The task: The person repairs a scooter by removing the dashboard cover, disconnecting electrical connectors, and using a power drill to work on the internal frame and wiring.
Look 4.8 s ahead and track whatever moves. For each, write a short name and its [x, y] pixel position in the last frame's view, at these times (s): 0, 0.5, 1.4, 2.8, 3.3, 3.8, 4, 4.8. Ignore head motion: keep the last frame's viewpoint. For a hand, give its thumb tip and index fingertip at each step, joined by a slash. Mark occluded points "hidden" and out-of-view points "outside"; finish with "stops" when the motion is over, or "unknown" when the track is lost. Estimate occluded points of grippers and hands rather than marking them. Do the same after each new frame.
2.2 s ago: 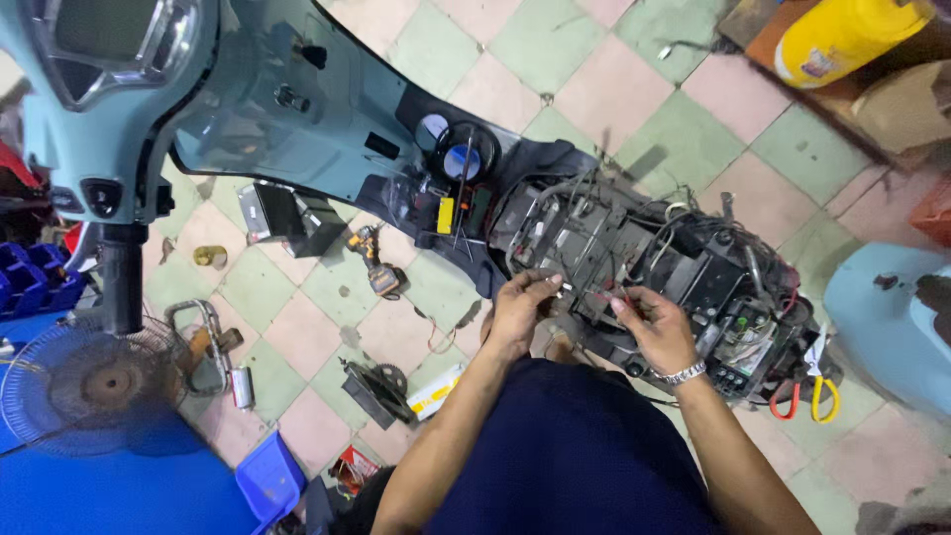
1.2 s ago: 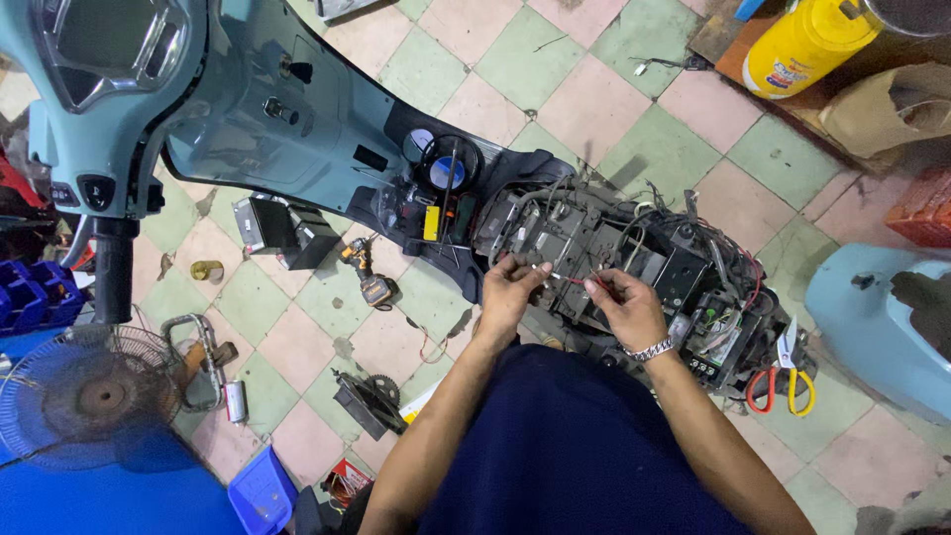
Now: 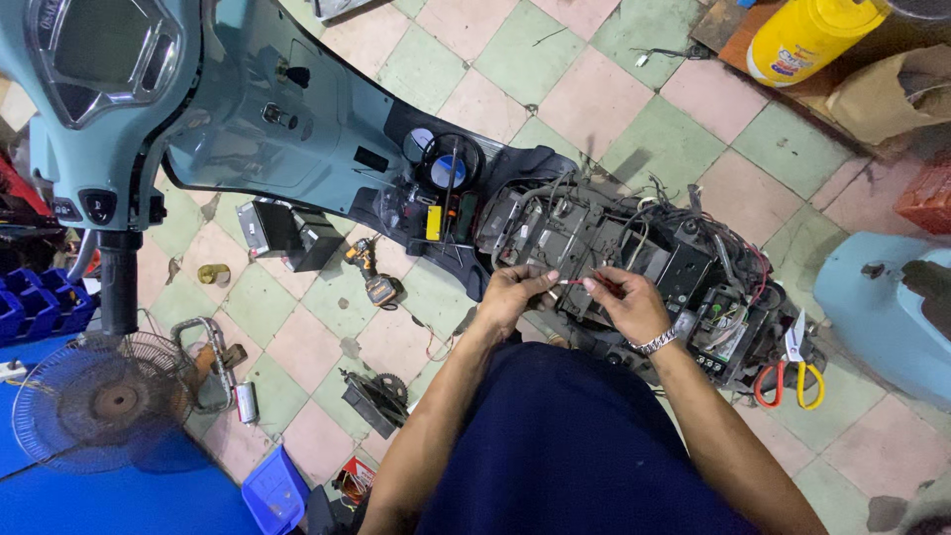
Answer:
left hand: [554, 274]/[553, 280] [557, 286]/[558, 281] [561, 286]/[560, 278] [570, 276]/[568, 277] [531, 263]/[531, 255] [557, 244]/[553, 246] [558, 244]/[553, 245] [569, 254]/[557, 256]

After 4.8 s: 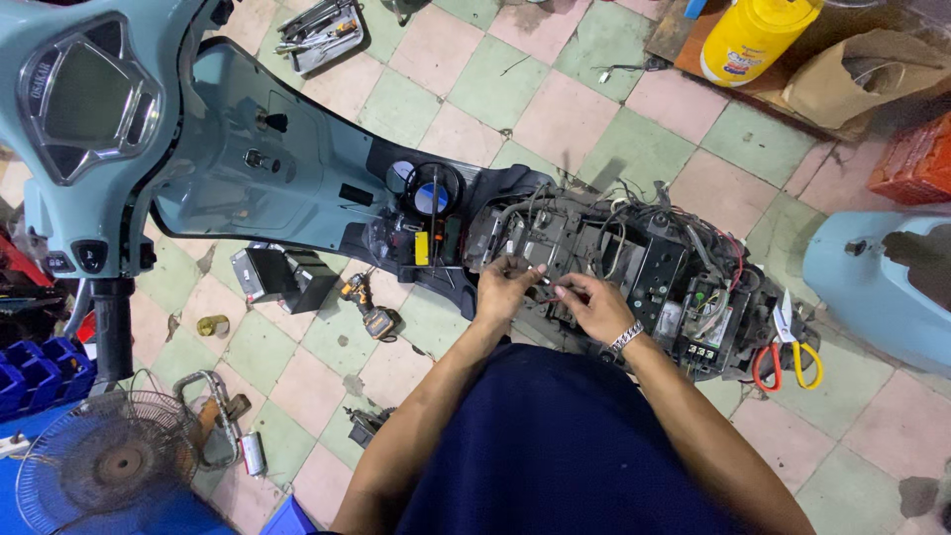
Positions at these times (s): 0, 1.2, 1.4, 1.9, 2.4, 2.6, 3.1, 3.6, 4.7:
red wire with metal terminal: [550, 285] [532, 288] [533, 290] [535, 273] stops
black electrical tape roll: hidden hidden hidden hidden hidden [837, 298] [828, 292] [810, 318] hidden
left hand: [541, 266]/[530, 270] [543, 286]/[546, 291] [542, 287]/[545, 291] [539, 294]/[539, 290] [658, 349]/[658, 349] [669, 364]/[670, 363] [729, 375]/[725, 369] [744, 380]/[731, 373] [737, 395]/[723, 389]
right hand: [558, 291]/[558, 287] [552, 296]/[558, 302] [551, 297]/[554, 303] [607, 306]/[611, 301] [793, 348]/[797, 342] [823, 297]/[847, 286] [810, 289]/[815, 277] [790, 314]/[801, 296] [782, 361]/[818, 356]

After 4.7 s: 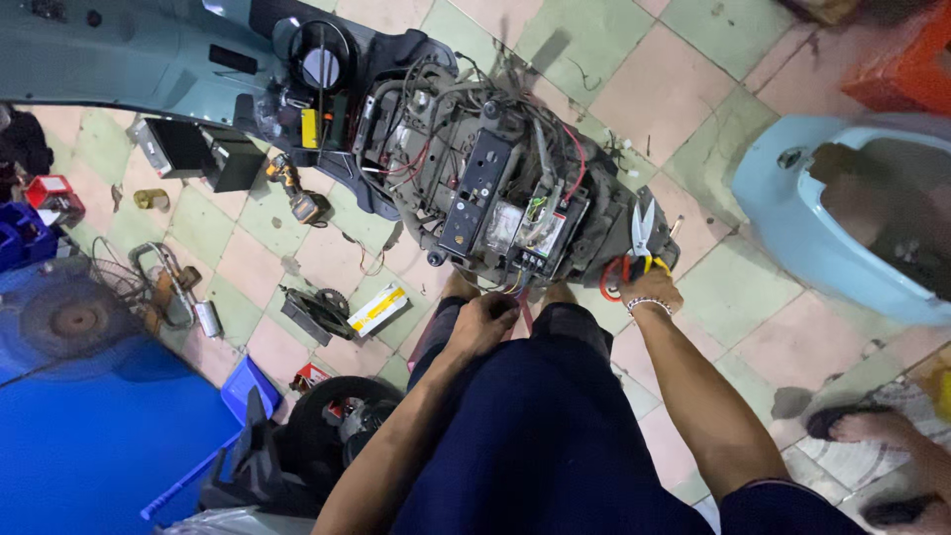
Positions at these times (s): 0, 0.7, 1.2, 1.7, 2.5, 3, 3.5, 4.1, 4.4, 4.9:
scissors with red and yellow handles: [639, 256] [623, 250] [433, 347] [287, 333] [187, 251] [184, 170] [279, 111] [291, 99] [269, 96] [269, 96]
black electrical tape roll: hidden hidden hidden hidden hidden hidden [262, 187] [271, 139] [260, 118] [345, 63]
left hand: [514, 313]/[512, 305] [496, 315]/[491, 304] [405, 305]/[420, 303] [283, 281]/[296, 286] [194, 272]/[220, 258] [190, 178]/[228, 185] [308, 136]/[293, 129] [299, 118]/[288, 104] [256, 123]/[276, 115] [351, 70]/[350, 54]
right hand: [617, 279]/[657, 276] [623, 272]/[618, 267] [462, 383]/[456, 367] [323, 370]/[325, 357] [207, 286]/[224, 277] [223, 196]/[233, 200] [285, 180]/[270, 187] [277, 131]/[288, 142] [281, 117]/[288, 132] [293, 165]/[303, 171]

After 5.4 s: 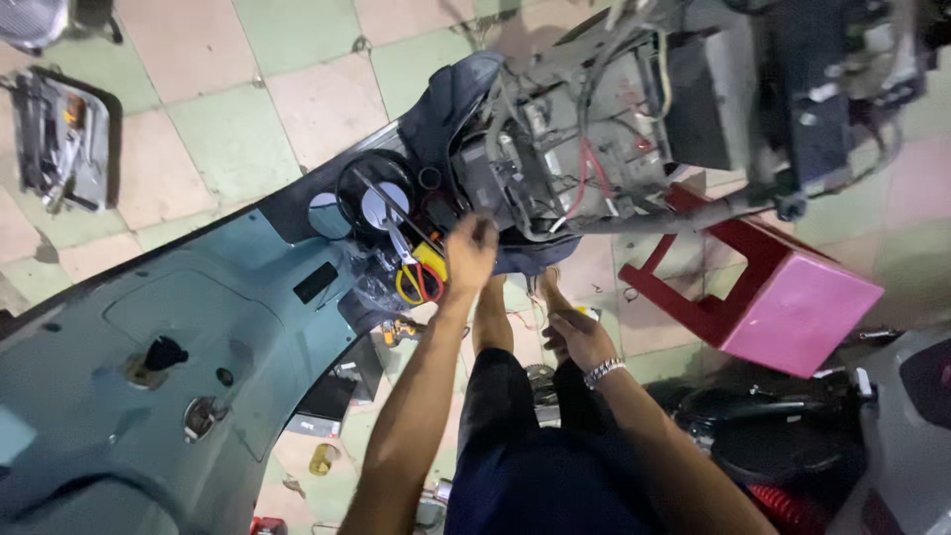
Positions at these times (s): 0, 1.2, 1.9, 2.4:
left hand: [486, 221]/[483, 214] [524, 436]/[523, 432] [524, 419]/[525, 410] [485, 343]/[484, 334]
right hand: [555, 315]/[548, 318] [555, 338]/[555, 336] [548, 360]/[549, 353] [642, 274]/[633, 261]

